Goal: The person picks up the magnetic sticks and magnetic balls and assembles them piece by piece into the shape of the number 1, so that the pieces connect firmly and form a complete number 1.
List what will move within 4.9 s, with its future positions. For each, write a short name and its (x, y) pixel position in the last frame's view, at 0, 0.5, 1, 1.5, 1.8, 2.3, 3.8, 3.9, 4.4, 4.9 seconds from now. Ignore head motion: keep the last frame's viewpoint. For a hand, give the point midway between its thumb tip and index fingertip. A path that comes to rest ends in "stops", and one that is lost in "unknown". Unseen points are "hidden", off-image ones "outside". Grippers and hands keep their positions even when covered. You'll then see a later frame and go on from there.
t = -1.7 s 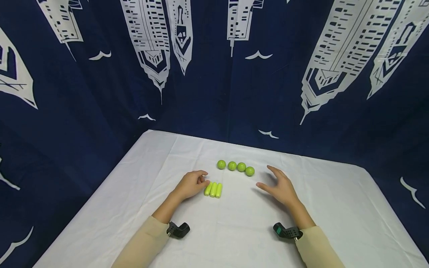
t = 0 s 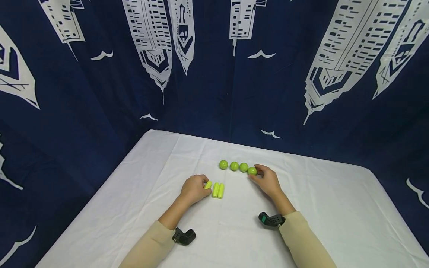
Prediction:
green magnetic ball: (252, 171) (252, 171) (256, 173) (260, 174) (262, 176) (264, 178) (261, 179) stops
yellow-green magnetic stick: (208, 186) (207, 186) (213, 181) (224, 182) (231, 183) (241, 186) (256, 193) stops
left hand: (213, 187) (213, 186) (218, 181) (230, 181) (236, 183) (247, 185) (262, 191) stops
right hand: (257, 170) (256, 171) (260, 172) (264, 173) (265, 175) (268, 176) (266, 178) (266, 178) (267, 179) (266, 181)

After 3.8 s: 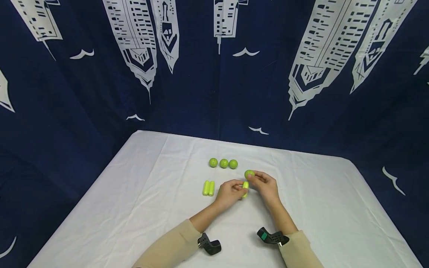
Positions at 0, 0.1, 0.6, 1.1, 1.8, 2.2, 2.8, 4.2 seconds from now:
left hand: (251, 187) (251, 186) (254, 186) (251, 186) (250, 186) (251, 188) (252, 189) (241, 164)
right hand: (254, 173) (254, 174) (255, 175) (254, 177) (250, 186) (249, 187) (250, 186) (254, 182)

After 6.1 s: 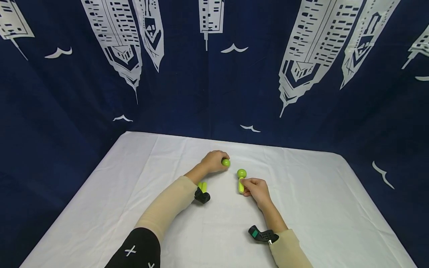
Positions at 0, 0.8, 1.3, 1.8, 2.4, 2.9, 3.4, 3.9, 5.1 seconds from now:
green magnetic ball: (226, 163) (228, 164) (227, 169) (231, 177) (232, 185) (232, 192) (235, 194) stops
left hand: (233, 164) (235, 164) (234, 169) (237, 178) (239, 186) (241, 193) (242, 196) stops

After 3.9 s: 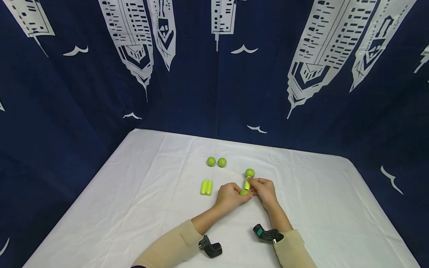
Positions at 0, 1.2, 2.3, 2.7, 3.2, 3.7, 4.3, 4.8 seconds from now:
left hand: (251, 196) (252, 195) (251, 194) (250, 194) (250, 197) (232, 193) (208, 181) (208, 182)
right hand: (253, 181) (251, 182) (253, 190) (250, 194) (247, 195) (248, 194) (248, 192) (248, 188)

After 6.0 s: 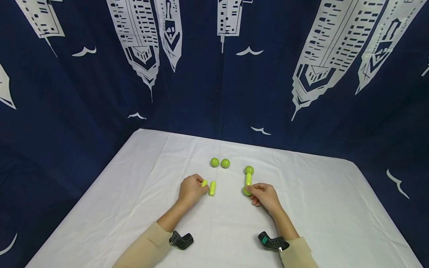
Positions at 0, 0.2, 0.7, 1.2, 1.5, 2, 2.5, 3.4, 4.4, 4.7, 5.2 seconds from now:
yellow-green magnetic stick: (204, 185) (203, 184) (206, 182) (213, 186) (221, 191) (233, 198) (240, 203) (247, 204) stops
left hand: (210, 185) (209, 185) (212, 184) (218, 186) (226, 189) (238, 195) (246, 200) (252, 202) stops

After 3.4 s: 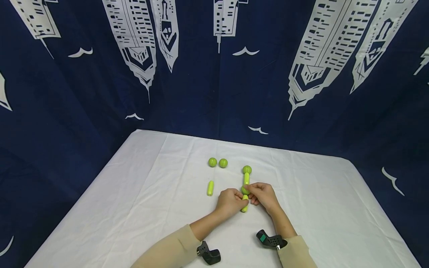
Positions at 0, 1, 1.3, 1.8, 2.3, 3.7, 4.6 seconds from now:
green magnetic ball: (245, 190) (245, 190) (245, 190) (244, 190) (245, 189) (247, 190) (249, 181)
yellow-green magnetic stick: (245, 203) (245, 202) (245, 202) (244, 202) (244, 203) (245, 203) (248, 193)
right hand: (250, 189) (250, 188) (250, 188) (250, 188) (253, 192) (250, 200) (253, 191)

